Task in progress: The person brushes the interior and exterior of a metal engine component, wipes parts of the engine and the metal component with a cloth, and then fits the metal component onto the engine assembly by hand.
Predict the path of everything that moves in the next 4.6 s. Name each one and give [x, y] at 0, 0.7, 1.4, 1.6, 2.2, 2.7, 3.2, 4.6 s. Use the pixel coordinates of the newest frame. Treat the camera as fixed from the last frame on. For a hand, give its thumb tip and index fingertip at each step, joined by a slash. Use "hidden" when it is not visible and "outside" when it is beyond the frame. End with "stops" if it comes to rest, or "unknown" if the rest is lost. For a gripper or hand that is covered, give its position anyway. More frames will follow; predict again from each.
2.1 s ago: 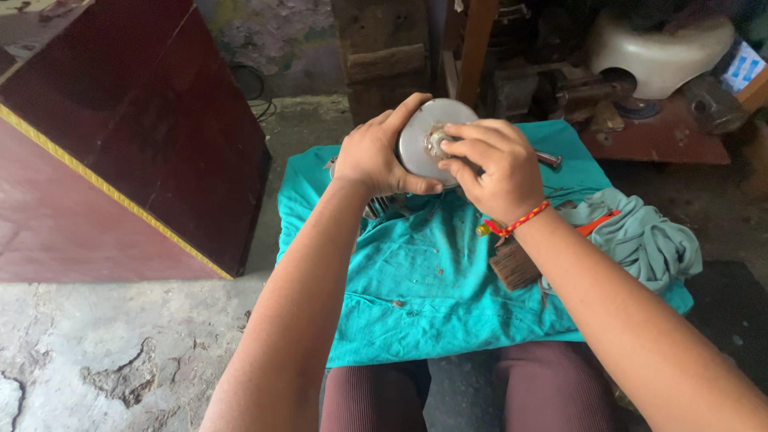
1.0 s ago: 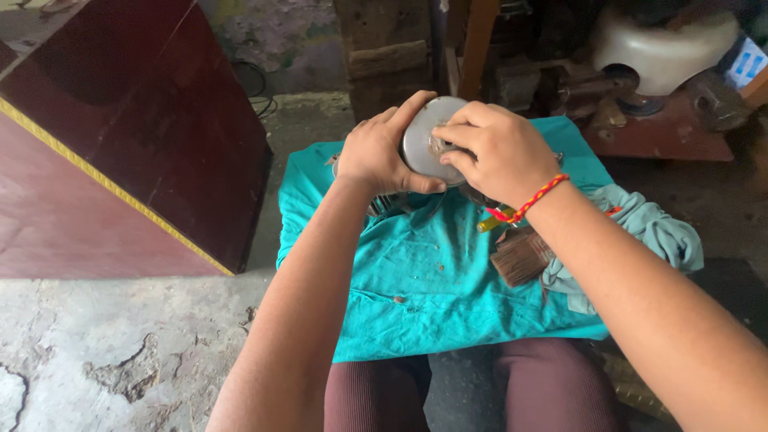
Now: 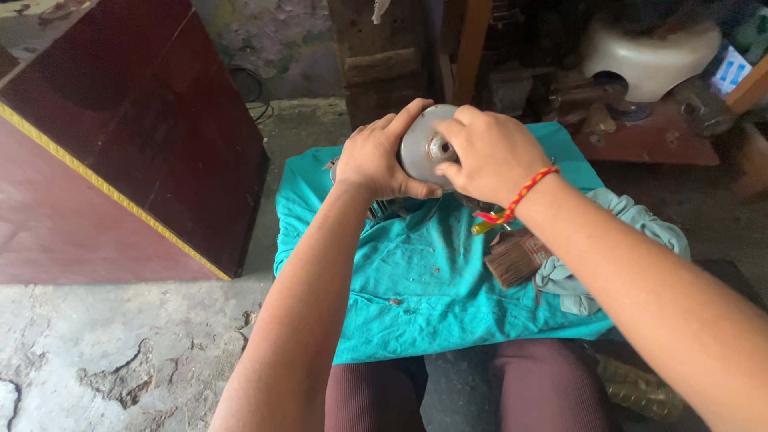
right hand: [440, 169]/[442, 133] [442, 172]/[458, 140] [434, 171]/[466, 158] [435, 143]/[474, 159] [447, 141]/[487, 156] [443, 166]/[464, 158] [446, 173]/[474, 151] [507, 205]/[516, 206]

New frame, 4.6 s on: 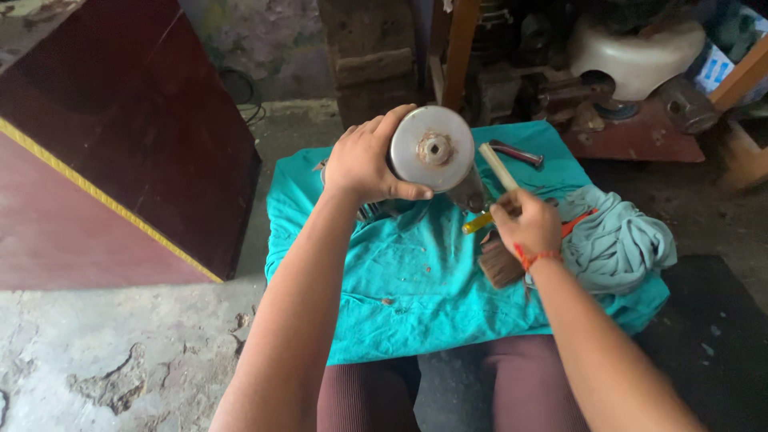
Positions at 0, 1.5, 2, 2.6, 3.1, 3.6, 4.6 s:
round grey metal engine cover: [432, 149] [437, 177] [430, 179] [432, 172] [443, 174] [448, 171] [433, 178]
pale wooden stick: [499, 172] hidden hidden hidden [513, 190] [515, 193] hidden
left hand: [428, 204]/[410, 107] [437, 238]/[437, 134] [436, 235]/[438, 137] [443, 220]/[429, 138] [443, 221]/[428, 139] [446, 219]/[428, 139] [449, 230]/[424, 142]
right hand: [493, 205]/[502, 206] [458, 210]/[470, 199] [450, 204]/[463, 199] [440, 200]/[463, 196] [440, 190]/[465, 195] [445, 177]/[472, 189] [455, 214]/[470, 203]

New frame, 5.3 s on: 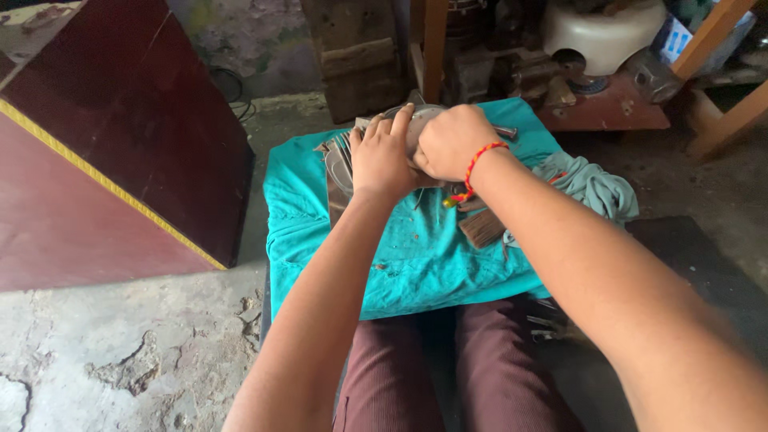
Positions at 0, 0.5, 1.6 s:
left hand: [435, 185]/[406, 105] [434, 184]/[404, 107] [416, 171]/[407, 106]
right hand: [425, 155]/[448, 155] [435, 165]/[463, 152] [427, 155]/[454, 162]

